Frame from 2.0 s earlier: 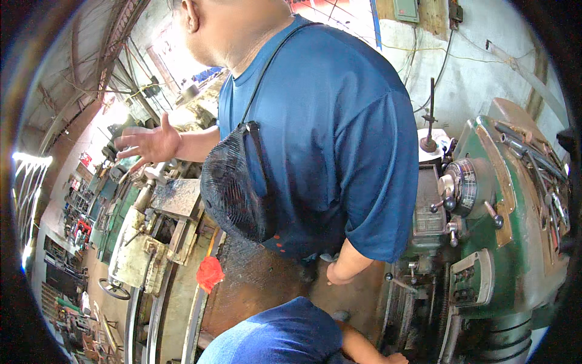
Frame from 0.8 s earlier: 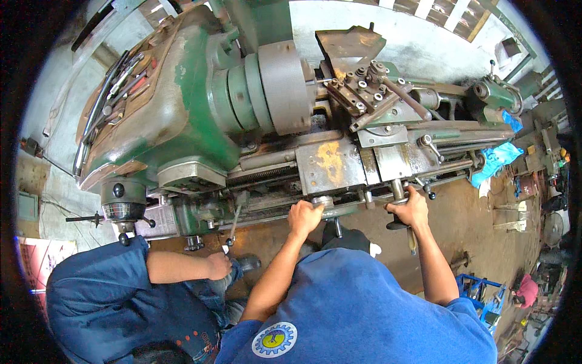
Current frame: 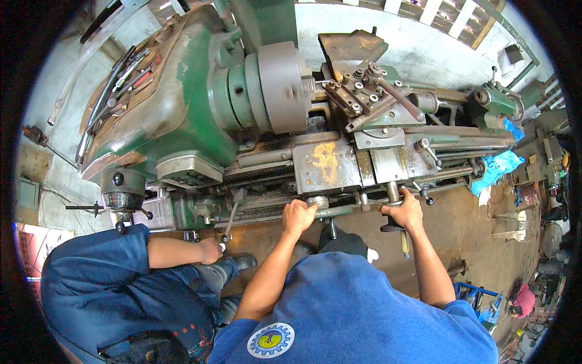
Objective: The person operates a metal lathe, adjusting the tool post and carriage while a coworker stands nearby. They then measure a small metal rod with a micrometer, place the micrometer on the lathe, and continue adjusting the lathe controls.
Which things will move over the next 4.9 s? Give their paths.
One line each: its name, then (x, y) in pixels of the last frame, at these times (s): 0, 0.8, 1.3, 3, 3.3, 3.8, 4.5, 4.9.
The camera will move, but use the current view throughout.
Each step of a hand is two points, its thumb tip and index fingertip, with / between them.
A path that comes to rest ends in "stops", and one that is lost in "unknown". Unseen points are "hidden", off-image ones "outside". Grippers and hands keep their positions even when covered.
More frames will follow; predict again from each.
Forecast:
right hand: (384, 211)/(403, 192) (384, 211)/(403, 190) (385, 211)/(405, 190) (389, 198)/(400, 186) (388, 201)/(402, 186) (390, 200)/(406, 183) (386, 205)/(405, 185) (384, 208)/(404, 188)

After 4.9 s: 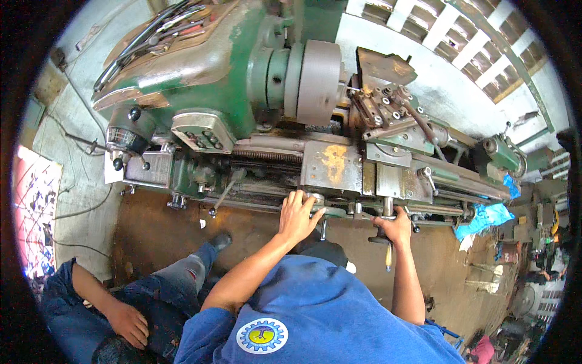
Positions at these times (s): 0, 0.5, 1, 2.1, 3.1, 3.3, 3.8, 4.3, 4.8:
green carriage handwheel: (317, 208) (318, 206) (311, 202) (318, 204) hidden hidden hidden (324, 195) (313, 208)
left hand: (323, 212)/(313, 201) (331, 206)/(307, 203) (323, 199)/(302, 199) (326, 199)/(306, 203) (328, 195)/(312, 200) (326, 196)/(309, 201) (327, 196)/(309, 199) (326, 196)/(309, 200) (321, 200)/(304, 203)
right hand: (376, 222)/(398, 209) (373, 219)/(397, 207) (369, 217)/(388, 206) (371, 216)/(388, 203) (368, 208)/(378, 199) (364, 207)/(376, 197) (363, 205)/(377, 192) (363, 206)/(381, 191) (373, 219)/(388, 208)

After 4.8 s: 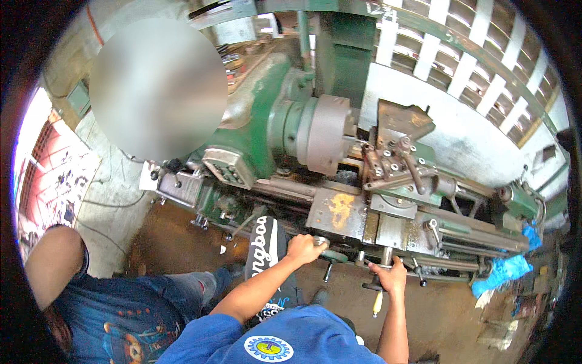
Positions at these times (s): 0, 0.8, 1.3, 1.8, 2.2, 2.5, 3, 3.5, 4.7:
left hand: (327, 244)/(312, 244) (322, 247)/(308, 246) (321, 245)/(308, 247) (314, 239)/(302, 241) (311, 234)/(298, 236) (310, 232)/(297, 236) (310, 233)/(298, 236) (309, 233)/(298, 236) (319, 244)/(307, 247)

